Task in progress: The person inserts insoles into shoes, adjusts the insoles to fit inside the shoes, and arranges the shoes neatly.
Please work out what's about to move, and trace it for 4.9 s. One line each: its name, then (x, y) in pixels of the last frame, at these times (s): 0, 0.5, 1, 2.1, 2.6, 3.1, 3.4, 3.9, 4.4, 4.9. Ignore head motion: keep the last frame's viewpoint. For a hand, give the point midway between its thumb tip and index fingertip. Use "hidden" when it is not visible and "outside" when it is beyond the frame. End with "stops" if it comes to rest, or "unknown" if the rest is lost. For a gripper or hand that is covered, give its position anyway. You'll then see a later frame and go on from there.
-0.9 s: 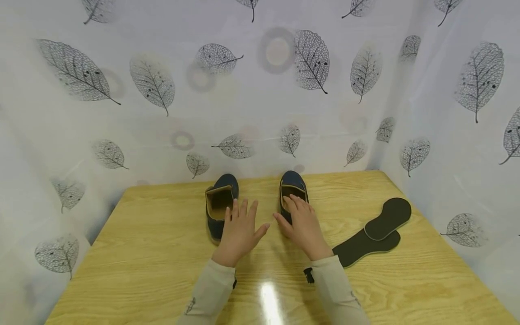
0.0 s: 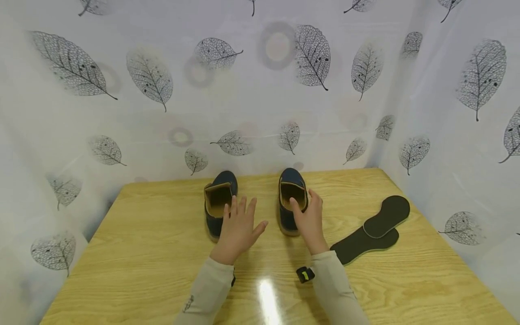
navy slip-on shoe: (292, 200) (292, 201) (292, 201) (287, 205) (285, 212) (282, 219) (281, 223) (281, 227) stops
right hand: (300, 194) (299, 200) (295, 202) (292, 212) (293, 217) (289, 225) (287, 230) (286, 235) (285, 235) (292, 236)

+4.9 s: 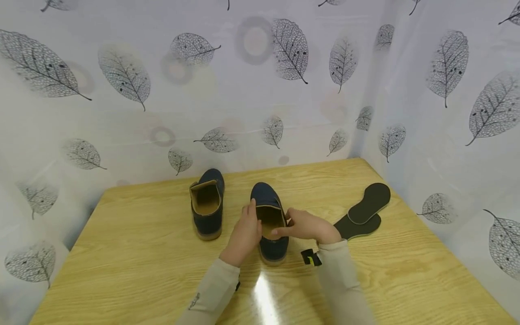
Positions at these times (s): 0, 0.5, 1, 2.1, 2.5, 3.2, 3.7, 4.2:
right hand: (279, 228) (317, 191) (355, 198) (347, 211) (349, 217) (358, 216) (361, 219) (367, 210)

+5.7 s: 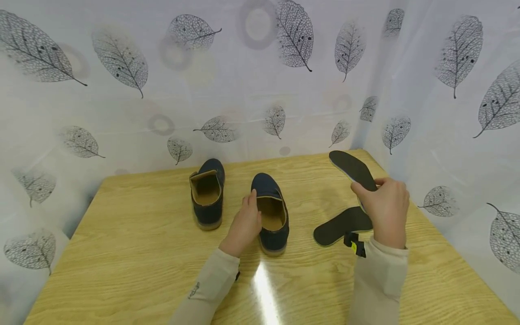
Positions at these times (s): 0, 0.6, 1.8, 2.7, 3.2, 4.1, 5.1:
black insole: (361, 176) (332, 175) (279, 187) (270, 206) (266, 204) (265, 193) (295, 200)
left hand: (257, 201) (257, 201) (244, 191) (256, 206) (254, 206) (254, 194) (265, 196)
right hand: (364, 183) (337, 182) (291, 196) (278, 208) (275, 202) (276, 199) (296, 193)

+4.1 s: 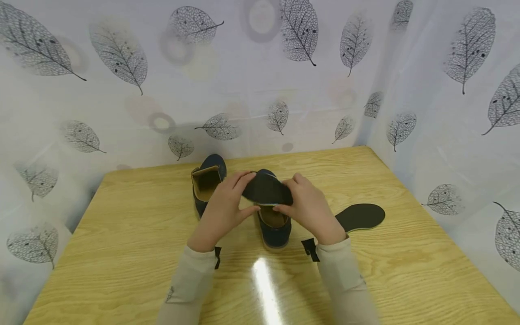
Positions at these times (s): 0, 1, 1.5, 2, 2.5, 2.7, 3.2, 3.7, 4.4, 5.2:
navy slip-on shoe: (274, 216) (273, 211) (268, 208) (268, 211) (264, 207) (263, 207) (267, 208) stops
black insole: (268, 190) (298, 198) (288, 244) (283, 237) (275, 229) (275, 227) (270, 214) (273, 215) (269, 212) (267, 204)
left hand: (257, 192) (268, 194) (266, 189) (265, 187) (264, 184) (264, 185) (262, 188) stops
right hand: (279, 197) (299, 191) (286, 236) (278, 232) (268, 218) (265, 210) (267, 227) (273, 244) (270, 226) (265, 221)

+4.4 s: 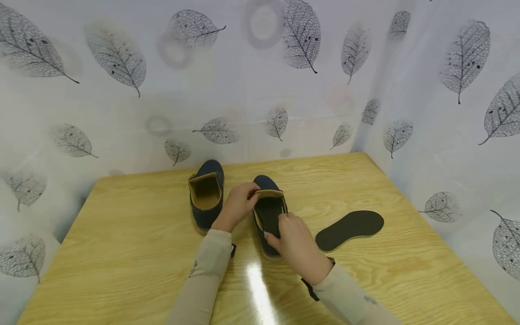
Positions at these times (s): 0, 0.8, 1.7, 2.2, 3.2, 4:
right hand: (271, 233) (266, 228) (277, 229) (274, 228) (275, 196) (277, 204)

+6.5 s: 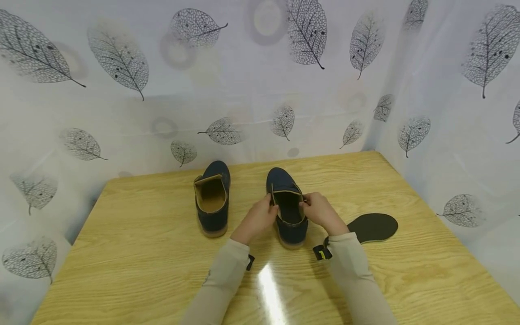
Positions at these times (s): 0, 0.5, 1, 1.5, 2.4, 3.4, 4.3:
navy slip-on shoe: (212, 199) (212, 199) (212, 199) (216, 202) (234, 212) stops
left hand: (277, 202) (218, 188) (199, 194) (202, 201) (221, 210) stops
right hand: (300, 203) (307, 198) (306, 197) (307, 198) (309, 198) (315, 198) (360, 212)

